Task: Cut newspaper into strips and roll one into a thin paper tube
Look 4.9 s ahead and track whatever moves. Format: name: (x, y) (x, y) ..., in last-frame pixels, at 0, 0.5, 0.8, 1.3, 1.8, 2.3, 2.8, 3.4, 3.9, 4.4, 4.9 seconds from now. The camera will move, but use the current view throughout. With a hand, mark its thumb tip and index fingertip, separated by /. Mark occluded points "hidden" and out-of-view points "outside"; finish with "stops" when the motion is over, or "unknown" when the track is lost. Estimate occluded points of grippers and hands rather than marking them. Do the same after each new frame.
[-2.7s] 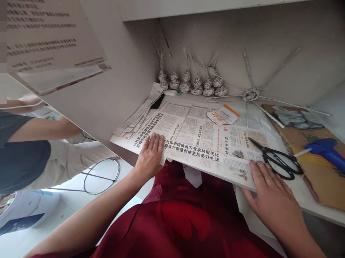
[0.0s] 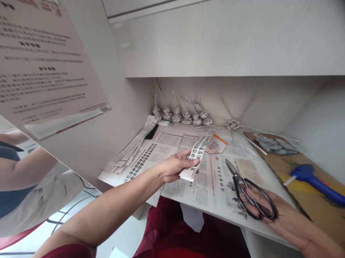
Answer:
black-handled scissors: (242, 181) (218, 175) (214, 157) (214, 170) (212, 172) (212, 172) (211, 172) (215, 169) stops
folded newspaper strip with black headline: (197, 152) (194, 118) (193, 131) (188, 127) (186, 127) (187, 128) (187, 129) (192, 131) (190, 130) stops
left hand: (201, 161)/(203, 151) (201, 133)/(199, 134) (198, 138)/(197, 138) (186, 127)/(191, 125) (183, 126)/(188, 125) (183, 128)/(189, 126) (184, 128)/(191, 127) (192, 136)/(196, 136) (191, 132)/(191, 131) (189, 131)/(192, 130) (190, 130)/(195, 133)

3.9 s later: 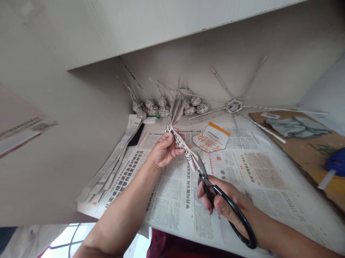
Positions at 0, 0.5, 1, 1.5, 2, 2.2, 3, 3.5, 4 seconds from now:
black-handled scissors: (220, 195) (217, 193) (218, 190) (217, 189) (216, 189) (217, 191) (217, 185) stops
folded newspaper strip with black headline: (175, 130) (173, 130) (172, 127) (176, 132) (176, 132) (169, 127) (162, 124) (163, 124) (166, 126)
right hand: (215, 200)/(203, 201) (210, 196)/(211, 204) (208, 186)/(207, 202) (209, 191)/(212, 203) (204, 188)/(210, 200) (204, 187)/(205, 199) (205, 183)/(203, 193) (206, 181)/(202, 194) (206, 182)/(205, 192)

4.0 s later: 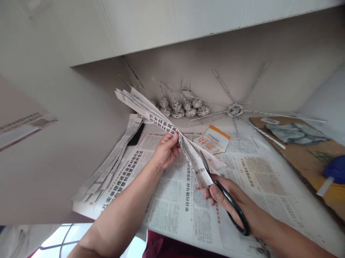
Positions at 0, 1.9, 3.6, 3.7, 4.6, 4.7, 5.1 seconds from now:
folded newspaper strip with black headline: (168, 127) (186, 140) (189, 148) (193, 152) (191, 161) (195, 164) (197, 167)
left hand: (180, 134)/(180, 137) (192, 146)/(194, 149) (188, 144)/(189, 147) (190, 146)/(191, 149) (180, 134)/(181, 135) (185, 139)/(186, 141) (185, 141)/(186, 144)
right hand: (208, 185)/(205, 196) (212, 185)/(215, 203) (208, 188)/(210, 204) (209, 188)/(209, 204) (201, 191)/(213, 203) (205, 190)/(211, 202) unknown

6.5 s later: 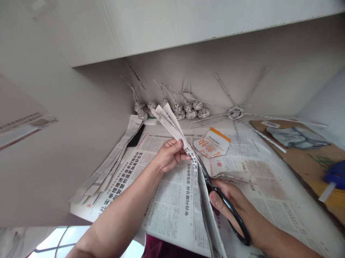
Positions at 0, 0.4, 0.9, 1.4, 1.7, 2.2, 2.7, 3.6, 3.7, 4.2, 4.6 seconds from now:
black-handled scissors: (219, 195) (222, 195) (222, 194) (219, 193) (219, 196) (219, 192) (221, 194) (225, 195) (225, 195) (220, 193) (225, 191)
folded newspaper strip with black headline: (196, 169) (197, 169) (199, 172) (197, 173) (198, 174) (199, 175) (200, 177) (204, 181) (204, 181) (201, 181) (206, 185)
left hand: (184, 143)/(186, 146) (184, 143)/(186, 147) (185, 144)/(189, 148) (184, 141)/(186, 141) (182, 138)/(180, 141) (181, 137)/(179, 139) (187, 143)/(186, 146) (189, 146)/(188, 147) (188, 145)/(188, 147) (185, 141)/(187, 142) (191, 148)/(193, 149)
right hand: (206, 196)/(210, 204) (204, 195)/(207, 199) (207, 196)/(216, 205) (202, 197)/(216, 204) (202, 197)/(216, 204) (207, 190)/(208, 197) (206, 190)/(213, 201) (214, 191)/(216, 204) (214, 191)/(218, 206) (205, 194)/(216, 204) (210, 187)/(217, 203)

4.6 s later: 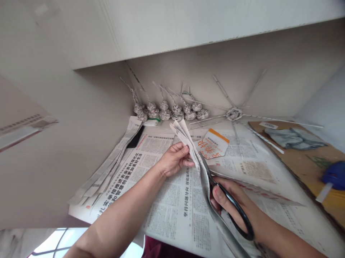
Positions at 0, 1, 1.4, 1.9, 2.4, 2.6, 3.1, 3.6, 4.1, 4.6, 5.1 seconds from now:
folded newspaper strip with black headline: (205, 186) (203, 190) (201, 190) (201, 195) (201, 194) (201, 194) (199, 194) (198, 197) (200, 201) stops
newspaper strip with red lettering: hidden (254, 180) (253, 181) (256, 178) (258, 182) (257, 179) (256, 174) (257, 174) (258, 172) (259, 173) (259, 168)
left hand: (190, 149)/(192, 150) (192, 151)/(194, 151) (190, 150)/(192, 150) (194, 153)/(195, 154) (192, 151)/(193, 151) (190, 149)/(191, 150) (190, 150)/(192, 149) (190, 151)/(192, 152) (195, 155)/(196, 155) (192, 150)/(193, 151) (195, 154)/(193, 155)
right hand: (208, 188)/(216, 203) (211, 187)/(217, 205) (207, 190)/(215, 204) (209, 189)/(216, 207) (207, 189)/(215, 203) (208, 189)/(216, 204) (207, 187)/(215, 203) (208, 187)/(211, 197) (211, 186)/(216, 201) stops

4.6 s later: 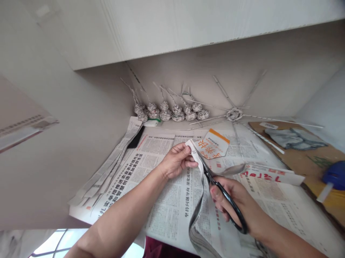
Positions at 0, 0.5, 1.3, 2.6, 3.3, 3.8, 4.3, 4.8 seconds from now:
black-handled scissors: (220, 189) (221, 189) (225, 190) (232, 167) (224, 169) (222, 159) (238, 154) (223, 156)
folded newspaper strip with black headline: (201, 201) (199, 201) (200, 204) (194, 165) (187, 163) stops
newspaper strip with red lettering: (260, 173) (259, 168) (260, 168) (202, 158) (197, 155) (197, 156) (205, 158) (200, 157)
left hand: (193, 150)/(194, 151) (195, 154)/(194, 155) (201, 160)/(199, 160) (159, 133)/(152, 130) unknown
right hand: (209, 186)/(216, 200) (210, 186)/(217, 200) (212, 185)/(216, 199) (217, 166)/(224, 175) (212, 168)/(216, 168) (213, 167)/(217, 169) (227, 153)/(230, 156) (222, 160)/(226, 161)

